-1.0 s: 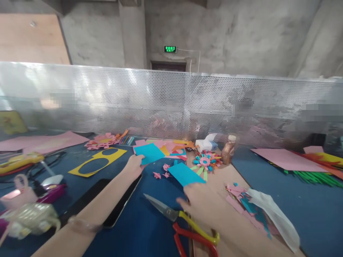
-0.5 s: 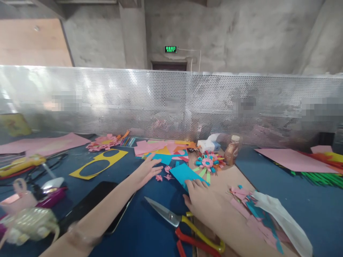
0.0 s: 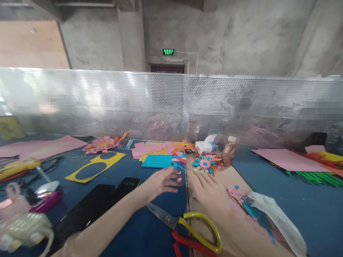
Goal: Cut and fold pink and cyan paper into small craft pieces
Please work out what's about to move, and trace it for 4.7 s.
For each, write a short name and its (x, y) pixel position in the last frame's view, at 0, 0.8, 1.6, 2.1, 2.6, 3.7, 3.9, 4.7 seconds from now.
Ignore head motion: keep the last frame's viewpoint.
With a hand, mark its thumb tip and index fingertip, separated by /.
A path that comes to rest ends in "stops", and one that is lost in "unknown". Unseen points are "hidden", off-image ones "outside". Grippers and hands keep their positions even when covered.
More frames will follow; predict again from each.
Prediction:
creased cyan paper sheet: (187, 179) (192, 183) (189, 186) (189, 187) (189, 187) (194, 201) (193, 204) (184, 200)
left hand: (174, 168)/(179, 172) (179, 178)/(178, 174) (183, 181)/(180, 188) (184, 183)/(181, 188) (184, 182)/(182, 187) (185, 192)/(182, 199) (184, 194)/(182, 201) (176, 184)/(179, 186)
right hand: (195, 182)/(187, 172) (192, 189)/(188, 176) (192, 183)/(188, 179) (190, 185)/(189, 182) (191, 185)/(189, 181) (195, 198)/(186, 190) (195, 196)/(186, 189) (187, 192)/(178, 194)

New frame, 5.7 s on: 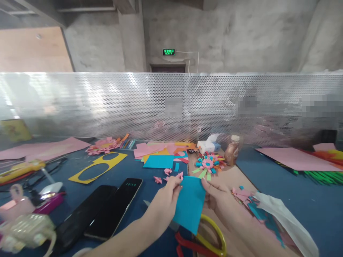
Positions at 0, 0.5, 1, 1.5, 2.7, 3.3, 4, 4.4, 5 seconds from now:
creased cyan paper sheet: (189, 203) (189, 197) (185, 194) (177, 210) (174, 194) (187, 186) (195, 194) (187, 179) (173, 163)
left hand: (179, 184)/(182, 187) (181, 183)/(182, 188) (179, 180)/(179, 184) (187, 185)/(185, 188) (177, 173)/(180, 177) (189, 194)/(186, 196) (190, 203)/(174, 209) (176, 175)/(169, 179) (165, 164)/(162, 165)
right hand: (199, 178)/(197, 189) (195, 186)/(189, 193) (191, 194)/(182, 193) (182, 207)/(181, 221) (182, 206)/(184, 212) (195, 199)/(201, 176) (199, 191)/(195, 181) (206, 178)/(202, 176) (188, 250)/(192, 228)

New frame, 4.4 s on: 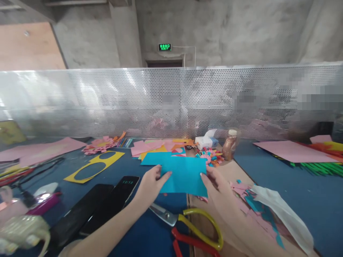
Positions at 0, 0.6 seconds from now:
creased cyan paper sheet: (183, 175) (169, 159)
left hand: (172, 171)/(165, 175) (161, 160)/(159, 161)
right hand: (202, 173)/(199, 171) (185, 244)/(189, 222)

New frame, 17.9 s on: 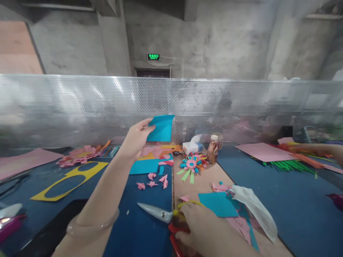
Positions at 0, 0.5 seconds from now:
cyan paper square: (218, 204) (211, 203)
right hand: (182, 231)/(181, 219) (218, 213)/(211, 192)

